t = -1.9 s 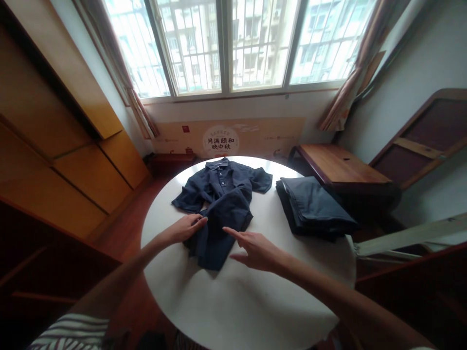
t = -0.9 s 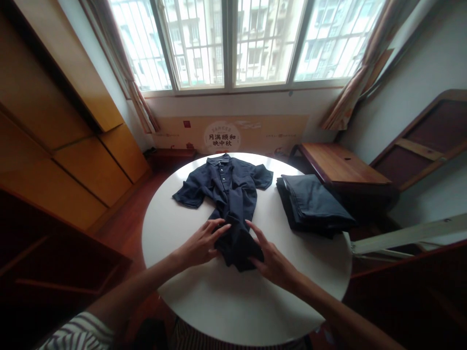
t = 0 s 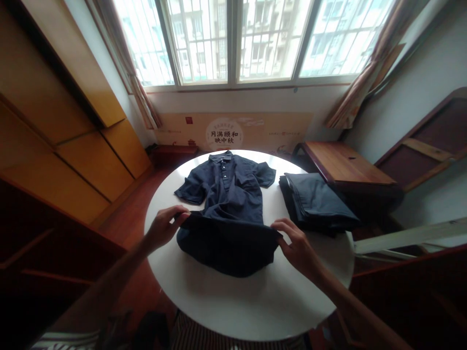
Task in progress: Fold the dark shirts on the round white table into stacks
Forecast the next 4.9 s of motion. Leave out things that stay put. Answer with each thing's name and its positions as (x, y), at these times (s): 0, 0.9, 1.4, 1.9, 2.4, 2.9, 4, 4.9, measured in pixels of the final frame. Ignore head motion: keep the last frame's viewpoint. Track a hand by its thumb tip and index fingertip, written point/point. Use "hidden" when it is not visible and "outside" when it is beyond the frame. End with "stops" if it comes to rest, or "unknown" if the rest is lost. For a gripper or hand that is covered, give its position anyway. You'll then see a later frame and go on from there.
dark navy short-sleeved button-up shirt: (230, 204) (226, 204) (227, 209) (226, 207) (224, 209) (218, 217) (223, 202) (220, 201)
left hand: (188, 215)/(188, 217) (170, 232)/(184, 222) (187, 192)/(187, 191) (167, 173)/(166, 170) (208, 180)/(202, 174) (207, 180)/(203, 174) (209, 169)/(206, 165) (149, 256)/(154, 235)
right hand: (276, 233)/(271, 232) (317, 240)/(293, 233) (263, 232)/(256, 225) (242, 228)/(241, 231) (227, 252)/(230, 254) (219, 183)/(222, 177) (225, 193)/(227, 184) (283, 271)/(267, 257)

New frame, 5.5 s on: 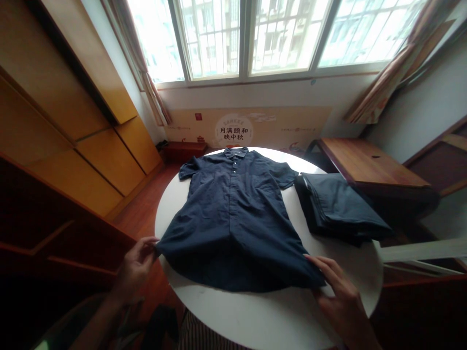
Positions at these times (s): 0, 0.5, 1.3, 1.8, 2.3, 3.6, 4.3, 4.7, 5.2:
left hand: (158, 249)/(158, 242) (161, 246)/(158, 240) (176, 295)/(196, 290) (212, 283)/(216, 270) (218, 288)/(224, 283) (192, 281)/(205, 275) (165, 269)/(187, 261) (175, 281)/(179, 280) (180, 170)/(178, 173)
right hand: (318, 277)/(306, 257) (280, 264)/(271, 260) (274, 261)/(270, 259) (264, 280)/(253, 276) (260, 287)/(247, 281) (260, 288)/(261, 293) (267, 286)/(263, 289) (269, 312)/(273, 317) (198, 246)/(194, 225)

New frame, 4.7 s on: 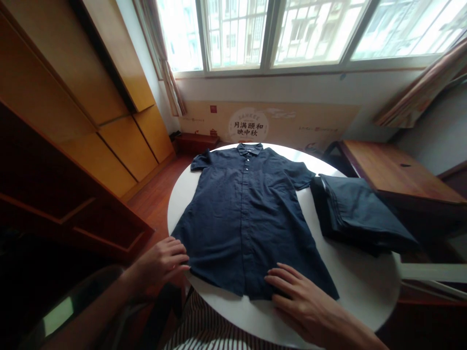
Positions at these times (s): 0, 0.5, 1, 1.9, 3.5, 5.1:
left hand: (186, 263)/(189, 263) (194, 161)/(193, 164) (195, 155)/(192, 156) (188, 167)/(189, 164) (225, 173)/(223, 166) (307, 216)/(302, 199)
right hand: (275, 306)/(279, 311) (208, 234)/(205, 215) (207, 236)/(203, 217) (184, 271)/(184, 267) (309, 157)/(316, 157) (303, 151)/(302, 152)

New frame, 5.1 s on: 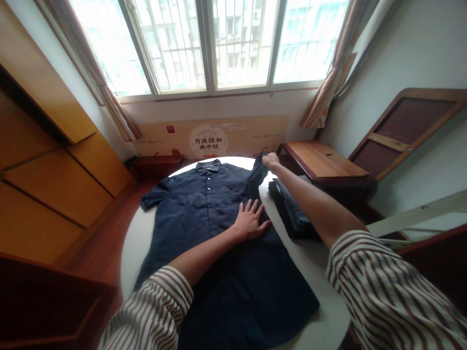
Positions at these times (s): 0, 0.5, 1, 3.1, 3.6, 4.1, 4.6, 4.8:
left hand: (272, 221)/(265, 205) (274, 226)/(268, 206) (272, 226)/(268, 207) (238, 179)/(239, 174) (216, 175)/(218, 173) (151, 195)/(147, 197) (181, 187)/(180, 183) (177, 184)/(178, 187)
right hand: (255, 160)/(255, 161) (239, 173)/(245, 172) (238, 168)/(241, 169) (247, 194)/(242, 185) (231, 219)/(227, 208) (183, 278)/(175, 256) stops

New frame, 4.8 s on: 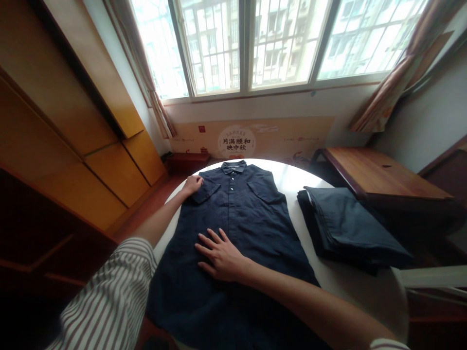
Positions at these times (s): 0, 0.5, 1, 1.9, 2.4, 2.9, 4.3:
left hand: (203, 181)/(203, 183) (198, 177)/(197, 178) (202, 236)/(208, 237) (137, 314)/(151, 302) (150, 299)/(153, 290) (148, 301)/(146, 293) (166, 292)/(165, 290)

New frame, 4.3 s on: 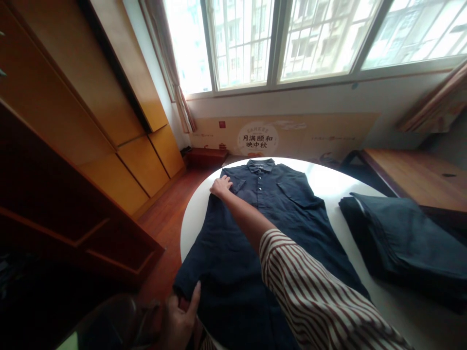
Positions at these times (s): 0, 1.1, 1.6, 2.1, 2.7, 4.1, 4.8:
dark navy short-sleeved button-up shirt: (258, 221) (296, 232) (296, 233) (299, 232) (308, 239) (294, 230) (291, 226)
left hand: (199, 288)/(196, 285) outside outside outside outside (268, 161)/(261, 159) (265, 163)/(262, 162)
right hand: (209, 187)/(218, 182) (288, 179)/(295, 178) (298, 175)/(299, 177) (306, 183)/(309, 182) outside/(310, 335) (264, 254)/(265, 255) (263, 256)/(264, 258)

